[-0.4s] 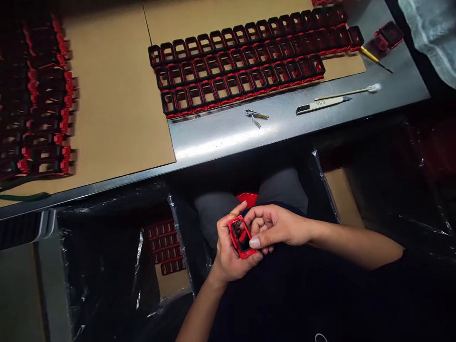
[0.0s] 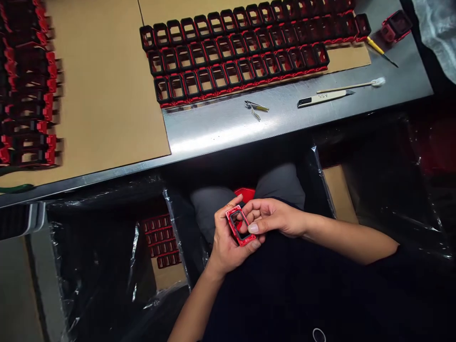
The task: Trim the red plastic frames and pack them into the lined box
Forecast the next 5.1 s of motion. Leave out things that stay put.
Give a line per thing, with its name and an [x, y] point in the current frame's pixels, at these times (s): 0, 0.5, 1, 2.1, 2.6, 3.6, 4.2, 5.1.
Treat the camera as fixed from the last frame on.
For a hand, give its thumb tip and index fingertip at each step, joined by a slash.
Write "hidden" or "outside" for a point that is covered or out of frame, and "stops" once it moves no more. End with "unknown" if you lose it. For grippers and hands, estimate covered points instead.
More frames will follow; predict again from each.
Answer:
red and black plastic frame: [241, 225] [242, 223] [245, 224] [256, 213] [272, 201] hidden hidden hidden
red and black plastic frame: hidden hidden hidden hidden hidden [252, 199] [251, 203] [250, 214]
left hand: [260, 244]/[236, 206] [261, 236]/[237, 204] [259, 231]/[241, 203] [273, 223]/[254, 197] [281, 219]/[267, 187] [248, 186]/[249, 182] [234, 193]/[245, 186] [256, 226]/[237, 182]
right hand: [248, 232]/[241, 220] [252, 228]/[242, 218] [257, 225]/[242, 219] [272, 206]/[260, 200] [281, 198]/[271, 190] [331, 167]/[327, 168] [255, 217]/[253, 209] [264, 221]/[254, 214]

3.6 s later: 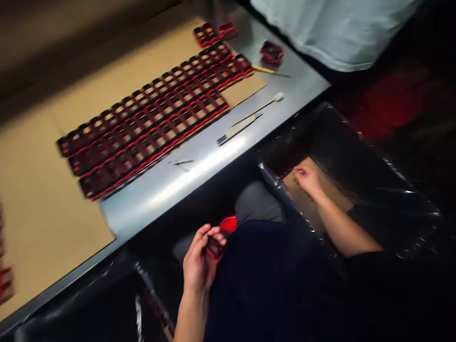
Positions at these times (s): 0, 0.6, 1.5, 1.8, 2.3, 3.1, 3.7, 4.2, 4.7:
red and black plastic frame: [216, 245] [201, 262] [202, 276] [206, 279] [207, 277] [212, 284] [204, 279] [204, 283] [200, 281]
left hand: [207, 235]/[211, 227] [182, 259]/[195, 244] [218, 282]/[170, 257] [221, 285]/[174, 257] [222, 287]/[185, 249] [195, 268]/[212, 255] [213, 297]/[205, 265] [218, 289]/[199, 261] [217, 286]/[179, 267]
right hand: [291, 170]/[290, 171] [201, 282]/[204, 269] [220, 275]/[209, 271] [208, 268]/[209, 267] [201, 274]/[213, 268] [209, 291]/[218, 283] [212, 289]/[208, 292] [213, 288]/[210, 289] [210, 275]/[200, 276]

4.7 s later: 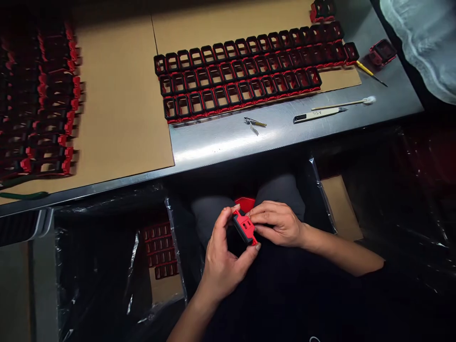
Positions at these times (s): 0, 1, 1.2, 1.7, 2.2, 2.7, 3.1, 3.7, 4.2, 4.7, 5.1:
metal nail clippers: [254, 123] [254, 123] [254, 123] [254, 123] [254, 123] [254, 123] [254, 123] [256, 122] [276, 234] [275, 238] [276, 238]
red and black plastic frame: [243, 229] [249, 230] [249, 233] [256, 236] [250, 226] [249, 229] [248, 230] [248, 235] [256, 238] stops
left hand: [253, 241]/[229, 208] [249, 235]/[221, 217] [246, 234]/[221, 226] [259, 244]/[230, 233] [259, 235]/[217, 204] [256, 238]/[227, 202] [255, 237]/[243, 206] [254, 238]/[241, 214] [267, 257]/[250, 213] [269, 262]/[249, 215] [268, 262]/[251, 215]
right hand: [252, 227]/[246, 224] [256, 227]/[250, 226] [257, 229]/[250, 229] [260, 223]/[253, 227] [256, 219]/[247, 226] [254, 224]/[254, 223] [249, 212]/[254, 220] [251, 126]/[257, 120] [280, 249]/[277, 242] [276, 256]/[275, 249] [277, 257]/[275, 250]

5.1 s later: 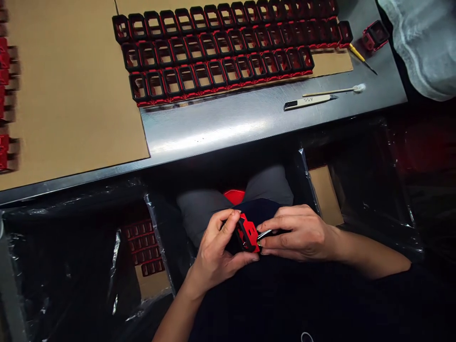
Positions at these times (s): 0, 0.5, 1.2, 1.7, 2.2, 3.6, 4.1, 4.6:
metal nail clippers: [264, 234] [262, 240] [232, 118] stops
red and black plastic frame: [247, 234] [244, 233] [219, 243] [228, 240] [231, 244] [234, 245] [234, 243] [217, 235]
left hand: [257, 256]/[239, 211] [256, 256]/[236, 210] [237, 259]/[206, 229] [239, 246]/[215, 238] [240, 247]/[223, 241] [244, 251]/[225, 237] [246, 252]/[226, 236] [224, 260]/[206, 215]
right hand: [265, 252]/[264, 245] [266, 250]/[260, 249] [234, 125]/[238, 122] [237, 237]/[229, 235] [239, 240]/[230, 242] [245, 241]/[233, 242] [241, 241]/[236, 239] [237, 244]/[225, 233]

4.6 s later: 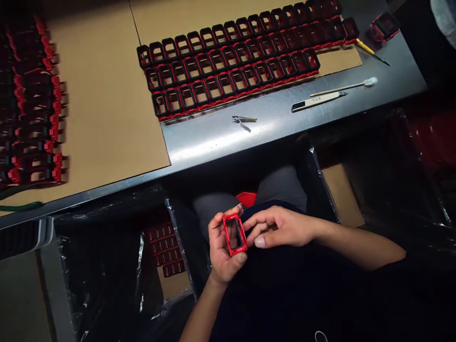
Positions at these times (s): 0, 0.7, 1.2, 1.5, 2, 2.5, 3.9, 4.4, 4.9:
red and black plastic frame: [234, 234] [239, 230] [239, 227] [242, 225] [245, 223] [250, 217] [162, 276] hidden hidden
left hand: [243, 257]/[223, 216] [253, 246]/[227, 216] [254, 243]/[228, 215] [255, 238]/[231, 216] [251, 241]/[233, 214] [238, 239]/[236, 219] [165, 271]/[159, 275] unknown
right hand: [254, 242]/[241, 233] [256, 230]/[239, 225] [251, 248]/[240, 222] [251, 243]/[241, 221] [254, 232]/[245, 221] [258, 223]/[248, 210] [245, 208]/[242, 206] [305, 82]/[306, 68] [317, 81]/[320, 61]

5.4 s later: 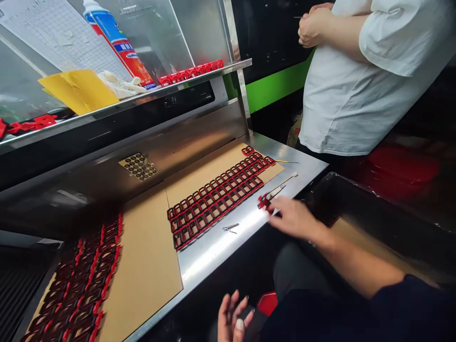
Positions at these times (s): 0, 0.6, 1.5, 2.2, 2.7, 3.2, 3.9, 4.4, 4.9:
pair of red and black plastic frames: [265, 202] [262, 311] [255, 322] [259, 329] [259, 331] [259, 331] [259, 335] [257, 339] outside
right hand: [270, 217]/[268, 213] [274, 314]/[254, 310] [255, 294]/[249, 292] [263, 319]/[254, 324] [261, 321]/[254, 325] [258, 323]/[260, 324] [268, 335]/[265, 339] [269, 338]/[263, 341] [267, 320]/[258, 320]

